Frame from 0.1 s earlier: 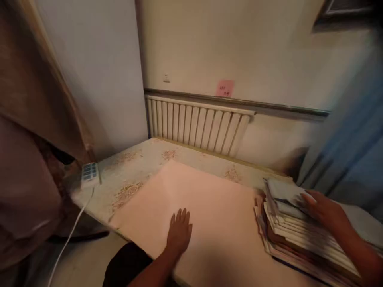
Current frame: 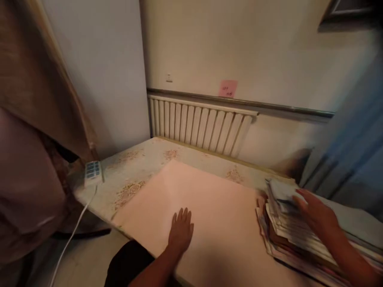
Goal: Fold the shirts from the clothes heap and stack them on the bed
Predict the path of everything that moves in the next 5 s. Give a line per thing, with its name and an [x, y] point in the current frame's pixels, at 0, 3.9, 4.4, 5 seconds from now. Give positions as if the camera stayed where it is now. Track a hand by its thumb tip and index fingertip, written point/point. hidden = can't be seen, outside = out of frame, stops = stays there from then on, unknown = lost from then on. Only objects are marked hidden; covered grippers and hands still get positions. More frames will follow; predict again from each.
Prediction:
right hand: [284, 200]/[281, 194] [215, 252]/[215, 239] [216, 252]/[215, 240] [230, 244]/[228, 229]

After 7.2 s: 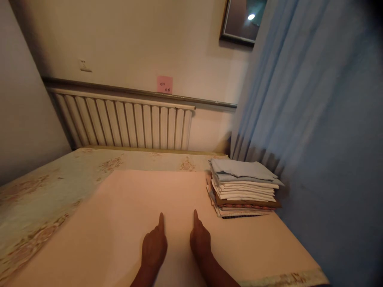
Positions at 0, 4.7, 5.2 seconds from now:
white shirt: hidden [231, 176] [220, 168]
left hand: [159, 234]/[161, 215] [159, 232]/[166, 227] [159, 231]/[166, 226]
right hand: [198, 231]/[196, 212] [234, 176]/[238, 179] [209, 147]/[212, 145]

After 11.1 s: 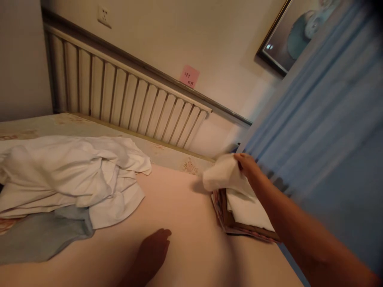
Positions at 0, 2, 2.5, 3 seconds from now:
brown shirt: [242, 226] [242, 226] [232, 192] [228, 177]
right hand: [232, 155]/[235, 158] [190, 142]/[190, 140] unknown

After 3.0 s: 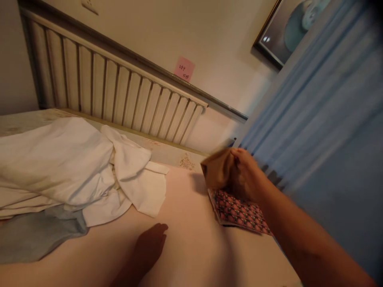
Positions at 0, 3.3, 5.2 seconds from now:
brown shirt: [223, 171] [30, 122] [30, 122]
right hand: [228, 147]/[230, 151] [133, 201]/[135, 190] [231, 182]/[234, 182]

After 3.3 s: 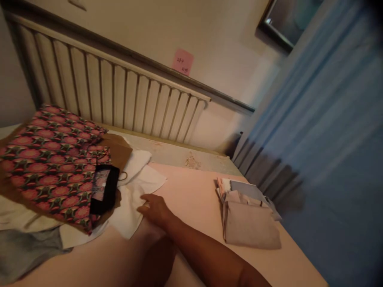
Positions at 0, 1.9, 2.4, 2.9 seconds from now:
blue striped shirt: [247, 189] [247, 189] [190, 164] [125, 135]
right hand: [138, 209]/[140, 197] [242, 181]/[245, 180] unknown

